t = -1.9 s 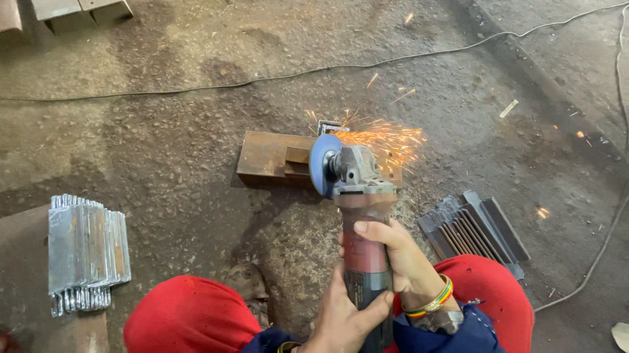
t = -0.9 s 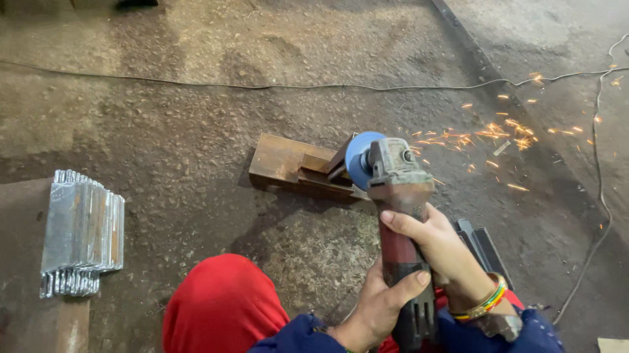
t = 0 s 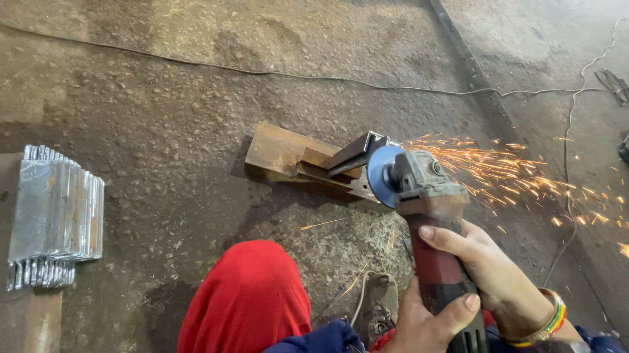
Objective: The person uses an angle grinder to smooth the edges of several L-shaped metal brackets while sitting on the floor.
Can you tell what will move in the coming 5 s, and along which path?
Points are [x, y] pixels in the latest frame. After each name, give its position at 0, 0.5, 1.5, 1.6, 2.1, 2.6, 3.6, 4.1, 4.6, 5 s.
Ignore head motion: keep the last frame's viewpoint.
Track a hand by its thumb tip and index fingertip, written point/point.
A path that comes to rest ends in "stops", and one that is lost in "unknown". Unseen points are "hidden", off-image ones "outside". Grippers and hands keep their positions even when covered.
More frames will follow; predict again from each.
red and black angle grinder with blue disc: [434, 245] [428, 233] [434, 236] [436, 247] [425, 234] [425, 251] [428, 199] [420, 198] [419, 201] [415, 202]
left hand: [472, 299]/[460, 256] [455, 278]/[448, 258] [462, 289]/[454, 262] [469, 300]/[458, 267] [450, 283]/[443, 263] [452, 302]/[444, 267] [445, 240]/[443, 226] [440, 241]/[442, 218] [437, 240]/[440, 222] [444, 252]/[444, 224]
right hand: [429, 229]/[418, 228] [418, 212]/[411, 209] [431, 219]/[416, 210] [429, 230]/[418, 223] [418, 216]/[409, 208] [420, 231]/[411, 218] [416, 189]/[413, 182] [402, 200]/[401, 170] [403, 195]/[403, 169] [400, 213]/[406, 178]

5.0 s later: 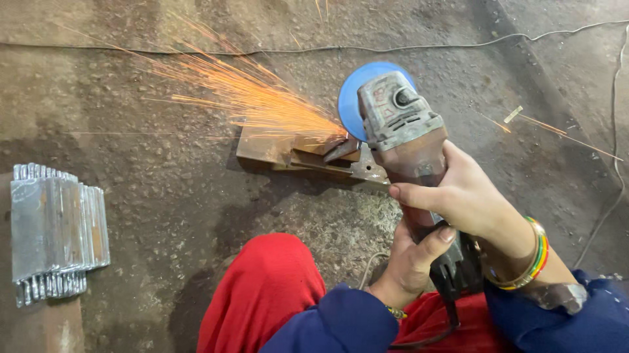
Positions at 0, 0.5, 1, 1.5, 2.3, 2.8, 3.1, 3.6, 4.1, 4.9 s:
red and black angle grinder with blue disc: [415, 176] [414, 171] [413, 164] [413, 175] [402, 185] [409, 191] [412, 192] [441, 193] [513, 196] [540, 192]
shiny L-shaped steel bracket: [341, 147] [341, 147] [341, 147] [341, 147] [341, 147] [341, 147] [341, 147] [341, 147] [341, 147] [347, 118]
left hand: [451, 229]/[452, 196] [442, 224]/[442, 191] [439, 218]/[441, 193] [442, 226]/[443, 197] [434, 237]/[433, 202] [443, 242]/[433, 199] [440, 247]/[431, 211] [455, 256]/[442, 224] [377, 218]/[362, 216] [321, 128]/[310, 131]
right hand: [398, 192]/[402, 152] [395, 182]/[402, 142] [393, 172]/[399, 137] [396, 187]/[397, 148] [389, 202]/[393, 162] [397, 205]/[399, 163] [398, 210]/[401, 166] [435, 192]/[424, 175] [535, 173]/[503, 164] [568, 170]/[530, 162]

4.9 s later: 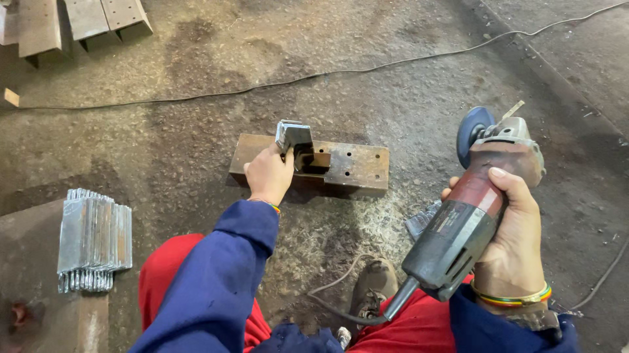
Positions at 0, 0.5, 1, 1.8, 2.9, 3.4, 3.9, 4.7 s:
red and black angle grinder with blue disc: [480, 196] [469, 191] [463, 194] [496, 232] [495, 236] [495, 233] [487, 221] hidden
shiny L-shaped steel bracket: [295, 140] [285, 122] [229, 198] [242, 243] [249, 233] [260, 230] [254, 238] [34, 233]
left hand: [291, 150]/[284, 153] [276, 125]/[270, 133] [217, 187]/[213, 200] [231, 240]/[238, 248] [250, 232]/[245, 232] [255, 221]/[249, 231] [260, 238]/[251, 240] [62, 245]/[17, 257]
right hand: [495, 172]/[473, 166] [484, 168]/[463, 164] [475, 169]/[452, 165] [506, 197]/[481, 199] [506, 202]/[482, 204] [500, 193]/[473, 199] [488, 177]/[460, 180] [368, 152]/[355, 162]

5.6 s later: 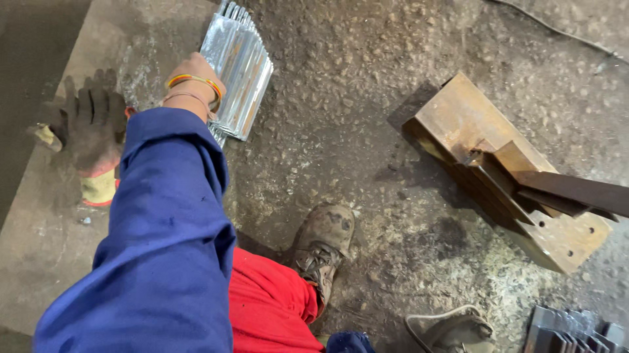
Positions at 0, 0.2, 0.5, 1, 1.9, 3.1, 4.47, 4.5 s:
dark L-shaped steel bracket: [539, 331] [539, 331] [539, 331] [539, 331] outside [514, 301] stops
rusty steel channel jig with holes: [506, 176] [506, 176] [506, 176] [506, 176] [506, 176] [506, 176] [560, 202] [563, 201]
left hand: [220, 87]/[197, 65] [249, 86]/[235, 64] [384, 165]/[376, 151] [489, 330]/[495, 313] [546, 351]/[548, 342] [580, 213]/[592, 188] [622, 186]/outside [624, 187]/outside
right hand: [620, 237]/[580, 227] outside/[627, 247] outside outside outside outside outside outside

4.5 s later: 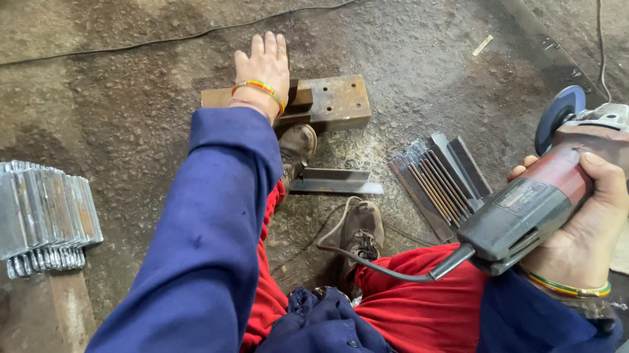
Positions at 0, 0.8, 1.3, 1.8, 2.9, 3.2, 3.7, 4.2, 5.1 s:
red and black angle grinder with blue disc: [552, 182] [559, 189] [564, 197] [563, 215] [594, 213] [614, 236] outside [627, 250] [467, 184]
rusty steel channel jig with holes: [289, 104] [284, 98] [263, 83] [246, 87] stops
gray power cord: [398, 231] [398, 231] [398, 231] [398, 231] [415, 228] [478, 252] [564, 289] [462, 235] [462, 235]
left hand: [277, 75]/[278, 34] [284, 41]/[270, 33] [276, 54]/[271, 56] [237, 30]/[209, 3] [407, 264]/[408, 264] [452, 266]/[459, 264] [532, 305]/[538, 306] [403, 241]/[404, 229] [434, 264]/[437, 218]
right hand: [592, 152]/[563, 143] [607, 175]/[564, 176] [608, 174]/[565, 176] [598, 187]/[560, 187] outside/[594, 194] outside/[620, 214] outside outside/[628, 219] [572, 213]/[529, 202]

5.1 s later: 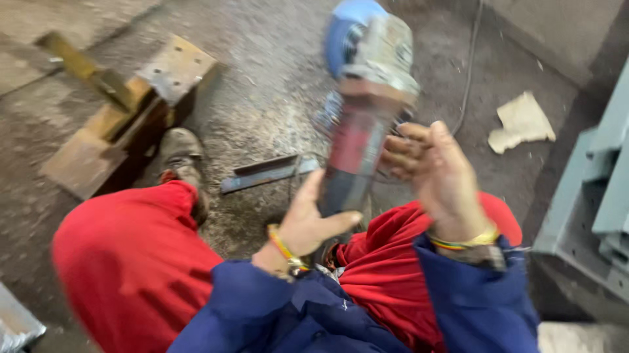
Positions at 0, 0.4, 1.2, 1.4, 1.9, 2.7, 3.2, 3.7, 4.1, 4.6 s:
red and black angle grinder with blue disc: [359, 132] [264, 134] [224, 152] [241, 140] [293, 137] [350, 147] [376, 174] [357, 181] [334, 189] [311, 193]
dark L-shaped steel bracket: [267, 173] [267, 173] [267, 173] [267, 173] [267, 173] [267, 173] [283, 179] [282, 182] [248, 180] [250, 177]
gray power cord: [395, 173] [395, 173] [416, 192] [504, 218] [501, 152] stops
left hand: [356, 220]/[348, 174] [298, 205]/[281, 173] [264, 214]/[262, 199] [278, 203]/[277, 184] [321, 196]/[309, 180] [358, 216]/[340, 191] [285, 184]/[269, 174] [272, 171]/[272, 172] [254, 180]/[237, 174] [318, 213]/[311, 228]
right hand: [446, 126]/[410, 130] [449, 177]/[448, 176] [419, 196]/[419, 197] [504, 224]/[504, 227] [514, 193]/[514, 176] [341, 154]/[340, 150] [367, 168]/[367, 166] [348, 182]/[351, 179] [325, 191]/[330, 185] [302, 197]/[310, 199]

